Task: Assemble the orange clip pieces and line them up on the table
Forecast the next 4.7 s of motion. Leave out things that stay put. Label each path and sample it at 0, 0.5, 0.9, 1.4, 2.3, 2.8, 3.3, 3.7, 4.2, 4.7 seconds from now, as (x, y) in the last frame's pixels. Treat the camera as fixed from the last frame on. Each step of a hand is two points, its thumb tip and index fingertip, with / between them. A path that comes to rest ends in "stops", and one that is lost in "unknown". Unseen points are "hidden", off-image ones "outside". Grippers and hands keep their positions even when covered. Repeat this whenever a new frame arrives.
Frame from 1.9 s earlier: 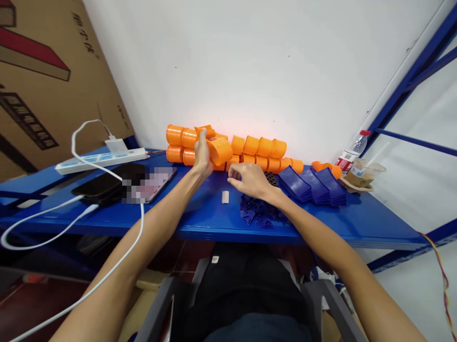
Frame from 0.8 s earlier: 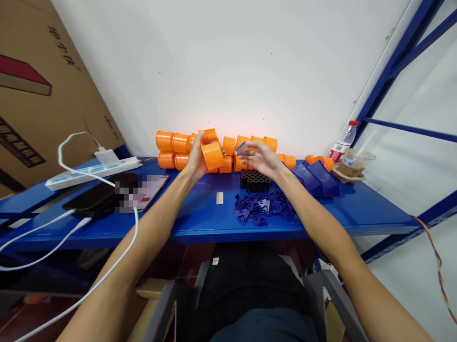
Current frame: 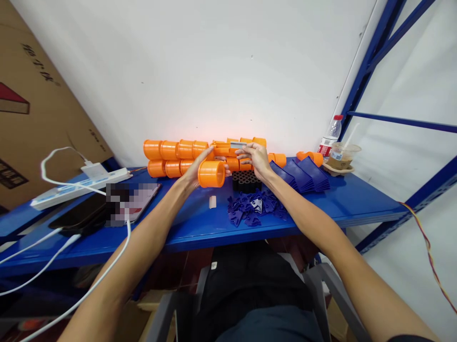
orange tape dispenser frame: (214, 167) (214, 167) (213, 168) (214, 170) (211, 172) (212, 157) (280, 131) (272, 144) stops
small metal blade: (239, 145) (236, 143) (234, 142) (233, 141) (227, 144) (203, 133) hidden hidden hidden hidden
left hand: (213, 145)/(225, 155) (210, 145)/(222, 156) (209, 145)/(221, 157) (212, 145)/(224, 155) (209, 147)/(221, 161) (195, 137)/(207, 150) (189, 130)/(203, 143) (190, 131)/(202, 144) (192, 132)/(203, 144) (195, 136)/(205, 145)
right hand: (241, 146)/(246, 148) (238, 140)/(243, 145) (238, 141)/(241, 147) (237, 142)/(238, 149) (228, 143)/(237, 154) (207, 175)/(213, 162) (279, 123)/(284, 120) (267, 135)/(272, 137) (280, 127)/(281, 134) (309, 155)/(311, 154)

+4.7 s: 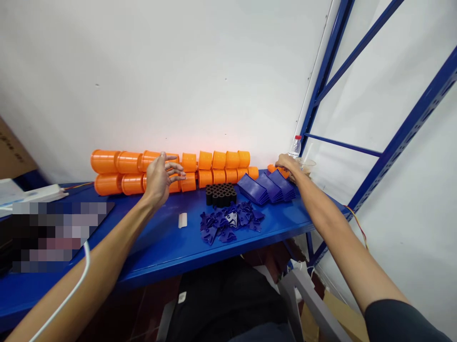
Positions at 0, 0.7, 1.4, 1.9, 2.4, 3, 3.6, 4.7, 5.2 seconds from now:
orange tape dispenser frame: (280, 170) (274, 155) (176, 160) (156, 172) (160, 173) (185, 184) (195, 186) (205, 191) (207, 193)
small metal blade: (183, 219) (183, 219) (183, 219) (181, 220) (192, 181) (219, 158) (214, 161) stops
left hand: (164, 148)/(175, 158) (169, 147)/(177, 159) (173, 150)/(181, 160) (145, 152)/(161, 153) (149, 149)/(165, 154) (180, 158)/(191, 164) (186, 161)/(200, 169) (199, 168)/(200, 177) (200, 170)/(200, 178)
right hand: (277, 167)/(279, 167) (281, 153)/(284, 151) (185, 169)/(190, 160) (181, 225)/(185, 218) (188, 186)/(192, 181) (220, 160)/(220, 155) (213, 160)/(210, 160) (198, 163)/(207, 162) (196, 163)/(204, 157)

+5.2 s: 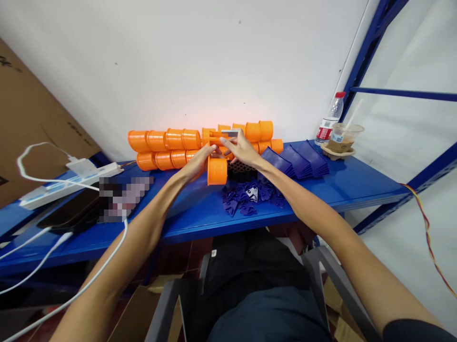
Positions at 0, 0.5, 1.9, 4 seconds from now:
orange tape dispenser frame: (217, 164) (219, 166) (199, 152) (274, 94)
small metal blade: (229, 133) (226, 134) (197, 120) (296, 63)
left hand: (218, 144)/(220, 153) (220, 147)/(222, 154) (192, 128)/(202, 141) unknown
right hand: (214, 137)/(222, 131) (211, 139)/(218, 134) (254, 122)/(254, 127) (262, 113)/(269, 115)

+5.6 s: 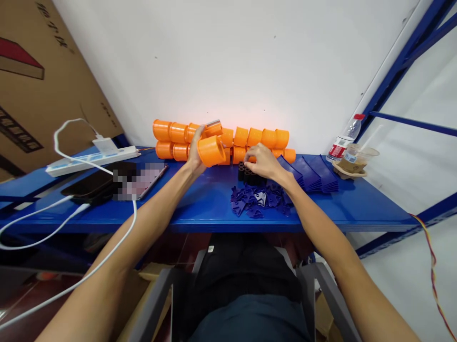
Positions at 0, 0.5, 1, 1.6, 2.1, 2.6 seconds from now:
orange tape dispenser frame: (211, 146) (212, 147) (211, 148) (231, 167) (236, 171) (240, 173)
black roller tube: hidden (242, 169) (247, 158) (246, 140) (243, 142) (242, 143)
left hand: (203, 122)/(215, 132) (203, 120)/(216, 129) (206, 123)/(220, 131) (236, 139)/(241, 150) (240, 145)/(242, 149) (242, 147)/(242, 152)
right hand: (247, 162)/(245, 166) (249, 175)/(247, 176) (244, 164)/(247, 163) (250, 142)/(254, 144) (247, 141)/(253, 147) (249, 143)/(250, 146)

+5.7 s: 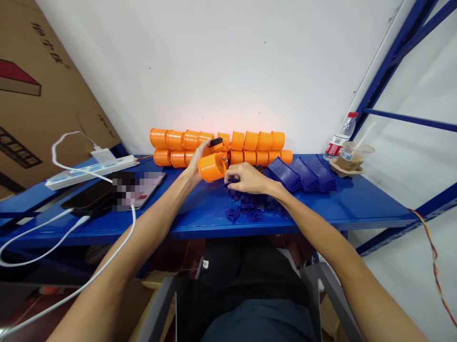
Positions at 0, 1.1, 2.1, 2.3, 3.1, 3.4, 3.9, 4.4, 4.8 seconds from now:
orange tape dispenser frame: hidden (219, 174) (224, 177) (224, 176) (228, 176) (226, 177) (228, 177) (228, 176) (229, 180)
blue plastic side clip: (232, 181) (241, 150) stops
right hand: (232, 185)/(227, 187) (239, 152)/(245, 149) (237, 151)/(244, 151) stops

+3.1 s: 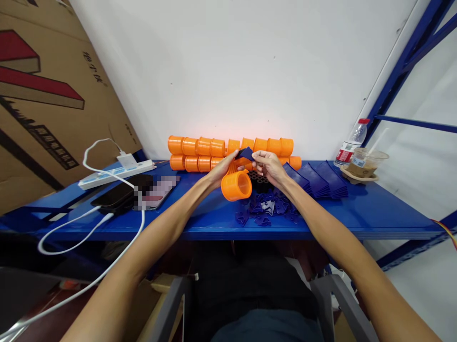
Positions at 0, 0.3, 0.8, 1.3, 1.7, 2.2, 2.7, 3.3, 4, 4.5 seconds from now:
orange tape dispenser frame: (237, 181) (236, 181) (237, 181) (237, 180) (239, 184) (233, 185) (231, 186) (231, 184) (230, 155) (310, 130)
black roller tube: (240, 155) (238, 153) (240, 156) (240, 156) (240, 154) hidden hidden hidden (219, 137) (305, 118)
blue plastic side clip: (247, 153) (247, 153) (248, 156) (248, 153) (248, 154) (248, 156) (247, 157) (245, 156) (225, 140) hidden
left hand: (241, 149)/(247, 157) (242, 155)/(245, 158) (242, 157)/(248, 158) (242, 154)/(247, 156) (244, 152)/(249, 158) (245, 149)/(249, 150) (245, 153)/(251, 146) (243, 151)/(251, 153) unknown
right hand: (247, 154)/(254, 159) (248, 154)/(254, 158) (247, 157)/(255, 159) (248, 156)/(255, 159) (249, 154)/(252, 158) (246, 155)/(244, 162) (244, 156)/(241, 165) (243, 153)/(241, 163) (235, 171)/(238, 163) (309, 127)/(319, 120)

